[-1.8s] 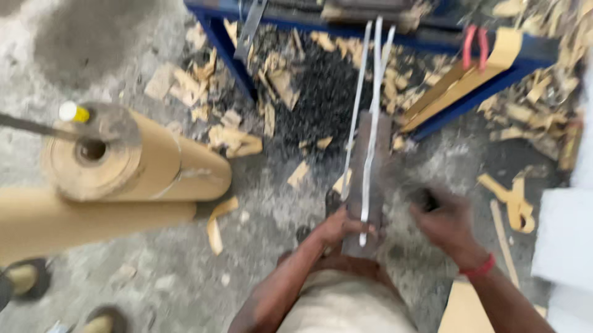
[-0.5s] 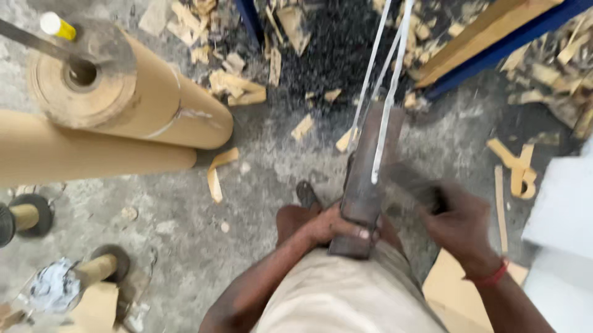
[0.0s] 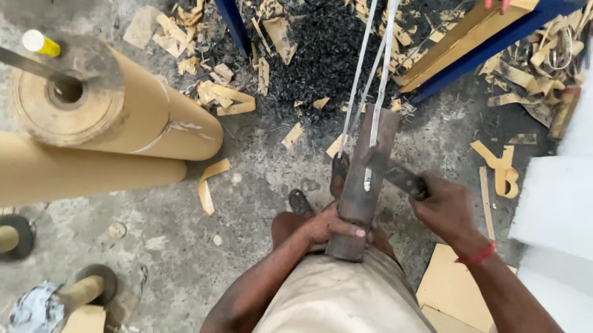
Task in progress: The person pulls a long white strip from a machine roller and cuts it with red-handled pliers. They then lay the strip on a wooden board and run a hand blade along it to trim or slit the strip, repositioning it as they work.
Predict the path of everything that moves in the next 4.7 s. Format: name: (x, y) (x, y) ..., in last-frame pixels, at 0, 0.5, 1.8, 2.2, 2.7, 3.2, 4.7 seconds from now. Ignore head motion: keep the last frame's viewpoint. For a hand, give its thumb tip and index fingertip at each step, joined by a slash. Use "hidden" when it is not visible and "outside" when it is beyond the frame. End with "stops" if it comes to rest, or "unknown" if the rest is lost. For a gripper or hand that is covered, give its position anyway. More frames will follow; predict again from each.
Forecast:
flat dark metal plate: (364, 181) (373, 109) (365, 54) (377, 82) (378, 92) (378, 105) (375, 149)
dark metal hand tool: (397, 175) (397, 94) hidden hidden hidden hidden hidden
long white strip: (382, 93) (382, 71) (371, 82) (392, 79) (393, 84) (396, 86) (396, 97)
left hand: (361, 233)/(372, 212) (377, 144)/(382, 136) (376, 105)/(361, 73) (382, 127)/(370, 81) (381, 141)/(368, 110) (387, 151)/(368, 107) (392, 200)/(381, 179)
right hand: (409, 191)/(414, 183) (414, 111)/(420, 101) (385, 54)/(387, 55) (390, 96)/(392, 92) (396, 123)/(404, 115) (397, 133)/(396, 134) (381, 174)/(382, 173)

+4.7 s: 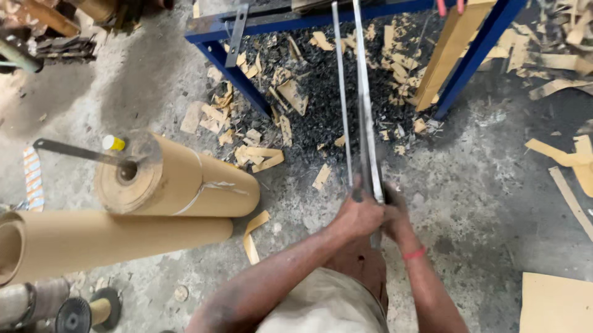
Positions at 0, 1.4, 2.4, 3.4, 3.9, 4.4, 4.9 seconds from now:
flat dark metal plate: (367, 166) (382, 208) (376, 141) (359, 126) (151, 201) (130, 190) (152, 187)
dark metal hand tool: hidden (460, 190) (415, 112) hidden hidden hidden hidden
long white strip: (368, 116) (376, 119) (370, 100) (377, 101) (380, 89) stops
left hand: (395, 212)/(384, 195) (386, 264)/(400, 242) (392, 192)/(402, 171) (385, 181)/(358, 159) (185, 198)/(192, 190) (183, 189)/(195, 200) (146, 185)/(152, 196)
right hand: (392, 192)/(394, 191) (447, 220)/(461, 211) (427, 139)/(429, 127) (403, 160)/(401, 162) (333, 209)/(337, 205) (274, 200)/(280, 192) (295, 187)/(304, 185)

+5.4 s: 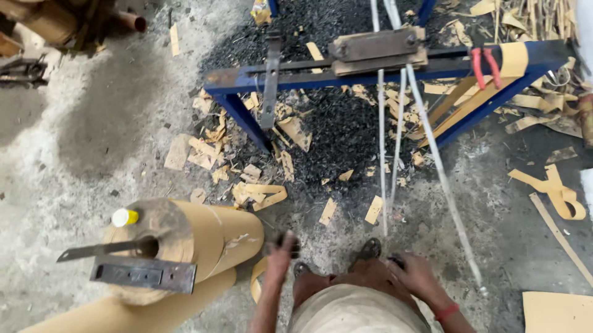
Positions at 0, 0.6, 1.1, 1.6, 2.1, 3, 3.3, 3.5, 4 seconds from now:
long white strip: (443, 176) (443, 176) (443, 176) (443, 176) (439, 175) (409, 155) (405, 145) (407, 152) (412, 178)
white strip: (383, 153) (373, 143) (387, 177) (397, 171) (398, 165) (403, 160) (401, 150) (402, 157) (401, 181)
white strip: (398, 139) (398, 139) (398, 139) (411, 154) (439, 178) (409, 176) (405, 167) (404, 173) (398, 188)
left hand: (286, 231)/(288, 235) (373, 86)/(367, 95) (374, 104)/(377, 109) (408, 99)/(409, 106) (408, 98)/(417, 101) (392, 92)/(404, 101) (388, 89)/(403, 100) (386, 98)/(401, 113) (408, 162)/(406, 152)
right hand: (385, 262)/(390, 255) (370, 173)/(382, 171) (402, 220)/(407, 226) (407, 157)/(413, 164) (430, 171)/(435, 185) (408, 205)/(422, 208) (410, 201)/(421, 196) (413, 215)/(421, 211) (469, 327)/(441, 303)

